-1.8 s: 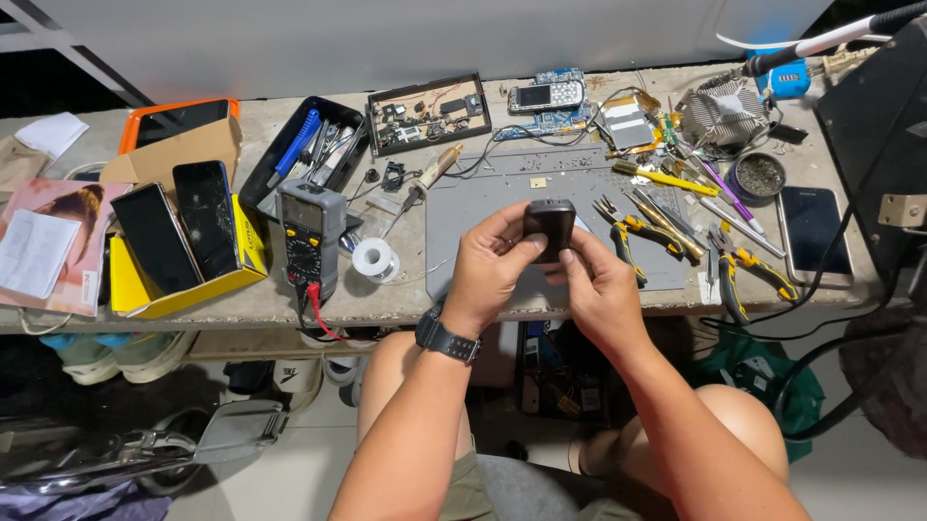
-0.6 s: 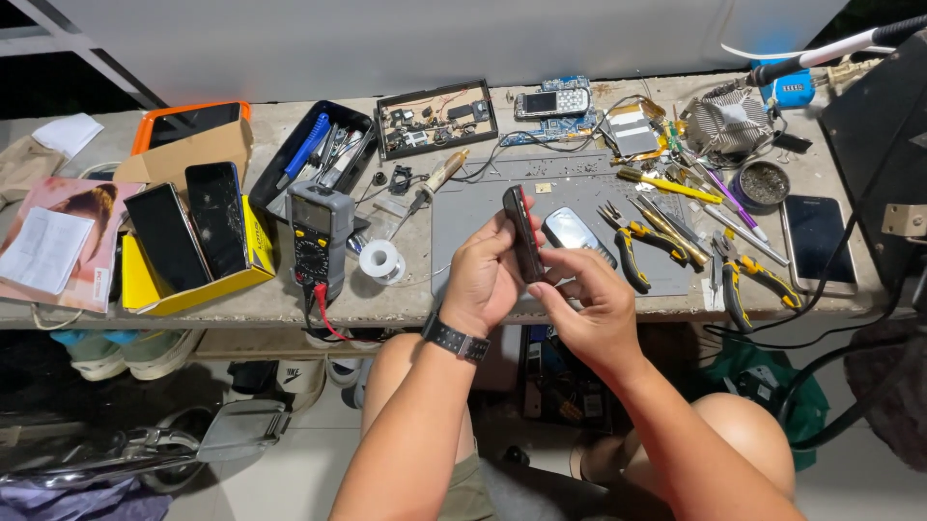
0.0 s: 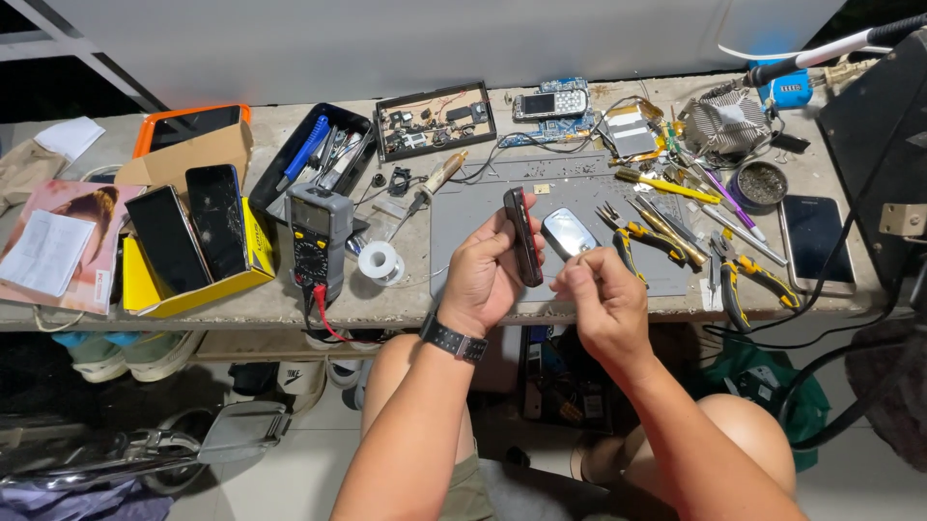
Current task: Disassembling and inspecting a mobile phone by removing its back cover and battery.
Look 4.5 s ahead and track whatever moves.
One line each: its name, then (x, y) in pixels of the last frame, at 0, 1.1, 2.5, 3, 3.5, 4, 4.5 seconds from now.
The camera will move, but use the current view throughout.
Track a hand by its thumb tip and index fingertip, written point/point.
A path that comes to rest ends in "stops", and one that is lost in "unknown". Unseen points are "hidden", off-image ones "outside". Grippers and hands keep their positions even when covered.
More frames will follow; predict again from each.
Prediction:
black touchscreen phone: (523, 236) (563, 235) (554, 235) (520, 232) (512, 237) (503, 237) (480, 243)
flat phone battery: hidden hidden (549, 239) (524, 235) (514, 241) (506, 241) (480, 246)
left hand: (514, 222)/(530, 199) (574, 258)/(535, 192) (565, 255)/(518, 192) (503, 220)/(484, 186) (488, 229)/(482, 187) (492, 231)/(477, 182) (442, 206)/(505, 198)
right hand: (572, 263)/(570, 282) (574, 256)/(563, 236) (560, 255)/(548, 241) (565, 265)/(552, 233) (544, 264)/(541, 234) (536, 263)/(533, 235) (501, 276)/(502, 253)

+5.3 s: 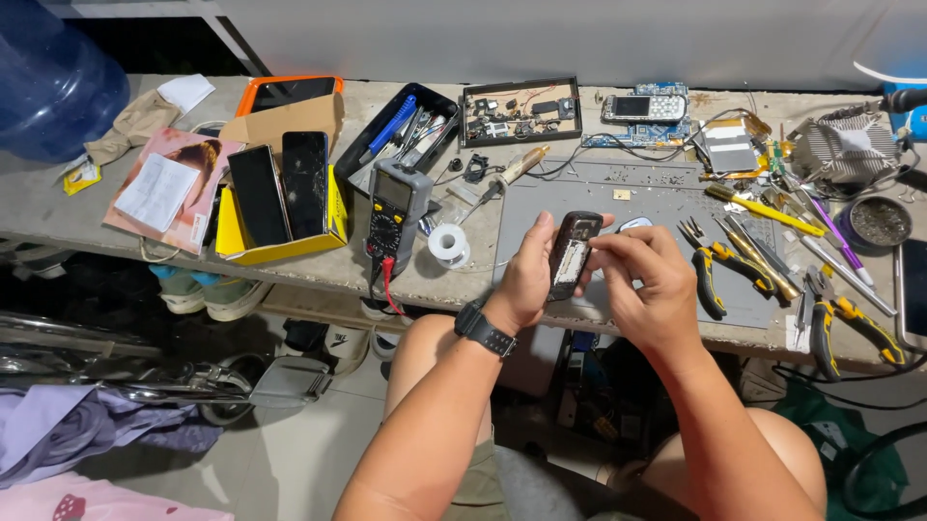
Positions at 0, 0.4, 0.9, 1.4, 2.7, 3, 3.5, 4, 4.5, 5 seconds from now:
black touchscreen phone: (572, 255) (581, 269) (546, 286) (558, 286) (563, 250) (602, 253) (633, 262) (610, 266) (598, 270) (576, 267)
flat phone battery: (571, 262) (579, 274) (556, 311) hidden hidden hidden hidden hidden hidden (577, 272)
left hand: (551, 208)/(607, 237) (574, 226)/(599, 272) (530, 239)/(575, 262) (548, 287)/(560, 251) (538, 306)/(530, 243) (569, 317)/(571, 250) (586, 318)/(598, 259) (594, 324)/(572, 256) (597, 327)/(569, 251) (572, 287)/(608, 291)
right hand: (606, 249)/(594, 244) (589, 279)/(605, 267) (556, 316)/(577, 320) (573, 316)/(579, 287) (563, 277)/(577, 225) (603, 285)/(605, 237) (643, 292)/(633, 238) (622, 290)/(610, 239) (609, 297)/(605, 244) (591, 298)/(589, 284)

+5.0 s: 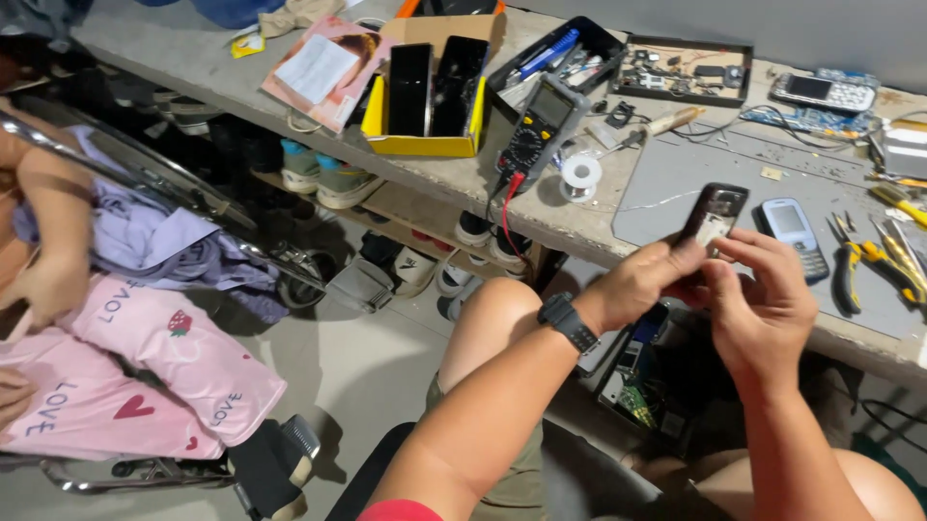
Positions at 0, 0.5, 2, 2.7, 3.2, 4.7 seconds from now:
black touchscreen phone: (710, 227) (695, 250) (673, 216) (666, 205) (682, 208) (707, 216)
flat phone battery: (710, 233) (695, 257) (770, 228) (748, 218) (759, 227) (766, 245)
left hand: (702, 245)/(730, 263) (681, 210)/(730, 239) (660, 176)/(712, 198) (652, 166)/(702, 188) (670, 168)/(720, 193) (703, 166)/(756, 193)
right hand: (719, 260)/(722, 245) (718, 260)/(733, 242) (799, 248)/(810, 241) (768, 237)/(785, 225) (779, 248)/(795, 239) (789, 264)/(802, 255)

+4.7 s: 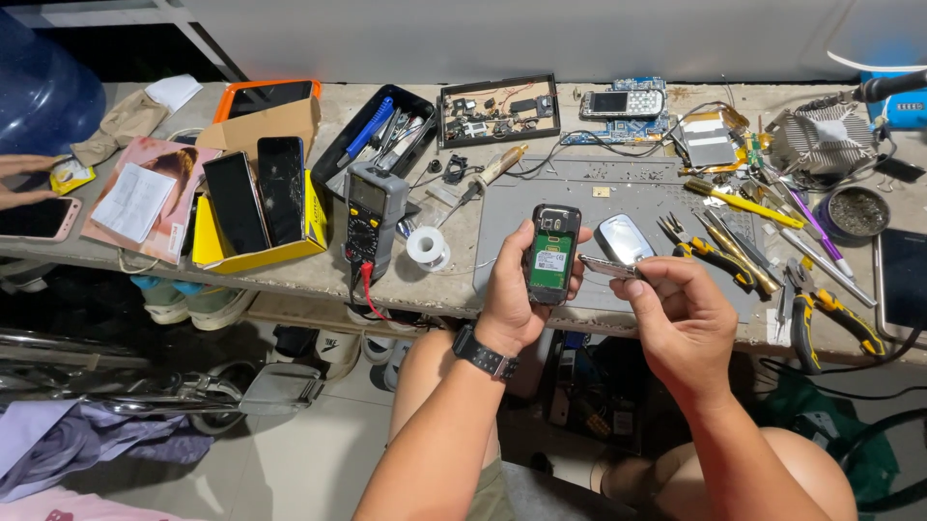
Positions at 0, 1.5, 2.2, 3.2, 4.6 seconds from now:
black touchscreen phone: (550, 255) (525, 251) (514, 248) (513, 245) (522, 252)
flat phone battery: (608, 269) (590, 245) (568, 251) (565, 252) (563, 243)
silver-blue keypad phone: (626, 245) (626, 245) (626, 245) (626, 245) (684, 427)
left hand: (527, 212)/(587, 219) (499, 220)/(554, 224) (487, 221)/(541, 220) (488, 220)/(532, 220) (494, 226)/(550, 226)
right hand: (633, 283)/(640, 272) (594, 275)/(608, 266) (576, 275)/(576, 278) (574, 276)/(573, 281) (676, 417)/(658, 395)

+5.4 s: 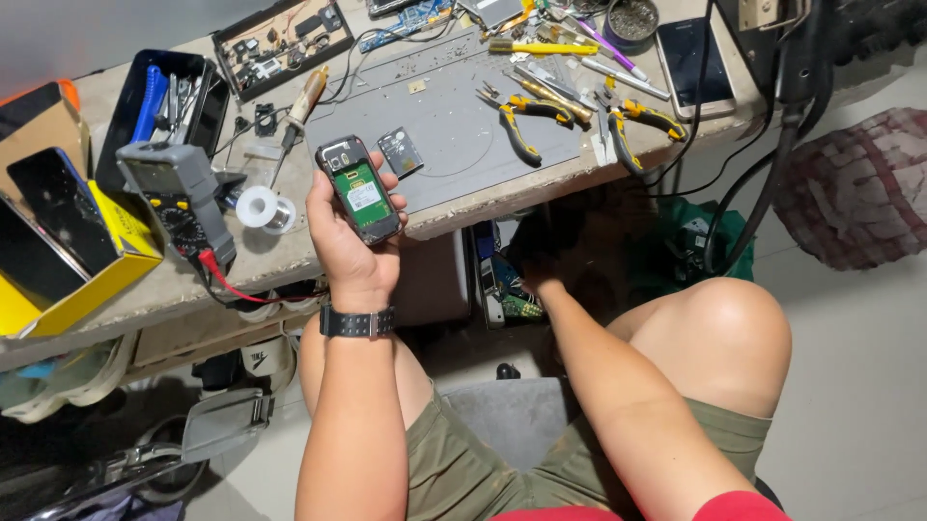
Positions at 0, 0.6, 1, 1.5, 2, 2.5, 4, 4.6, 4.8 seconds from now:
black touchscreen phone: (358, 190) (382, 188) (374, 188) (354, 206) (350, 180) (362, 175) (371, 152) (385, 153) (396, 155)
left hand: (318, 173)/(375, 155) (345, 170)/(399, 156) (331, 170)/(392, 152) (311, 189)/(369, 169) (322, 167)/(366, 144) (327, 160)/(386, 134) (333, 139)/(386, 117) (357, 135)/(405, 134) (373, 138)/(408, 138)
right hand: (515, 270)/(517, 269) (475, 270)/(475, 267) (455, 300)/(455, 302) (411, 208)/(388, 200) (365, 226)/(356, 196) (379, 217)/(373, 187) (395, 191)/(403, 144) (397, 179)/(401, 104) (398, 179)/(399, 111)

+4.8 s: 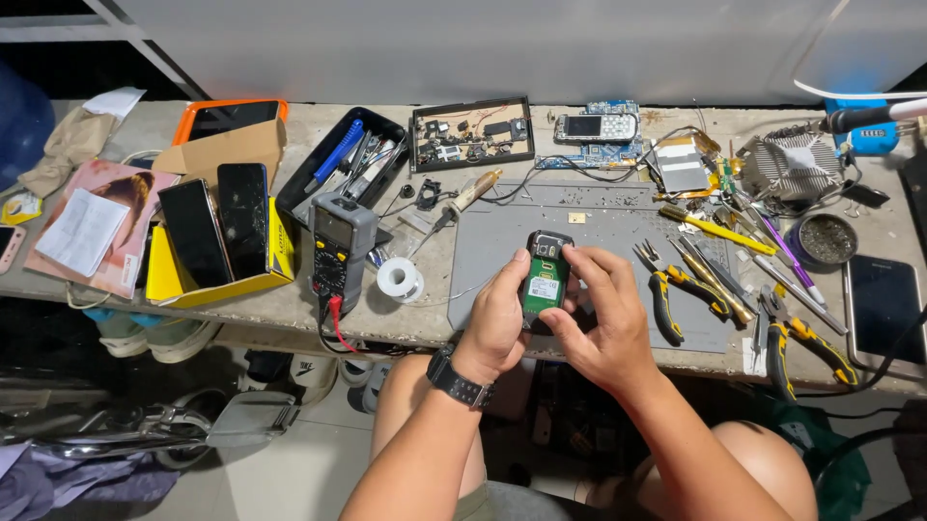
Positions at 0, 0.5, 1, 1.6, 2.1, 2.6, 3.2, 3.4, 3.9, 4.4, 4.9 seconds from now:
black touchscreen phone: (545, 278) (545, 281) (546, 280) (574, 304) (579, 306) (544, 270) (550, 259) (569, 257) (576, 259) (615, 238) (631, 249)
left hand: (527, 251)/(557, 261) (534, 253)/(558, 257) (531, 244)/(561, 252) (579, 267)/(598, 296) (584, 273)/(598, 303) (525, 235)/(569, 252) (541, 242)/(541, 215) (561, 253)/(543, 212) (563, 263)/(548, 215) (589, 294)/(637, 242) (589, 292)/(637, 246)
right hand: (543, 308)/(570, 248) (544, 309)/(571, 253) (550, 312)/(556, 272) (611, 283)/(612, 269) (609, 284)/(614, 272) (593, 288)/(592, 279) (548, 317)/(567, 275) (585, 297)/(589, 265) (608, 285)/(603, 253) (601, 273)/(612, 235) (587, 283)/(598, 240)

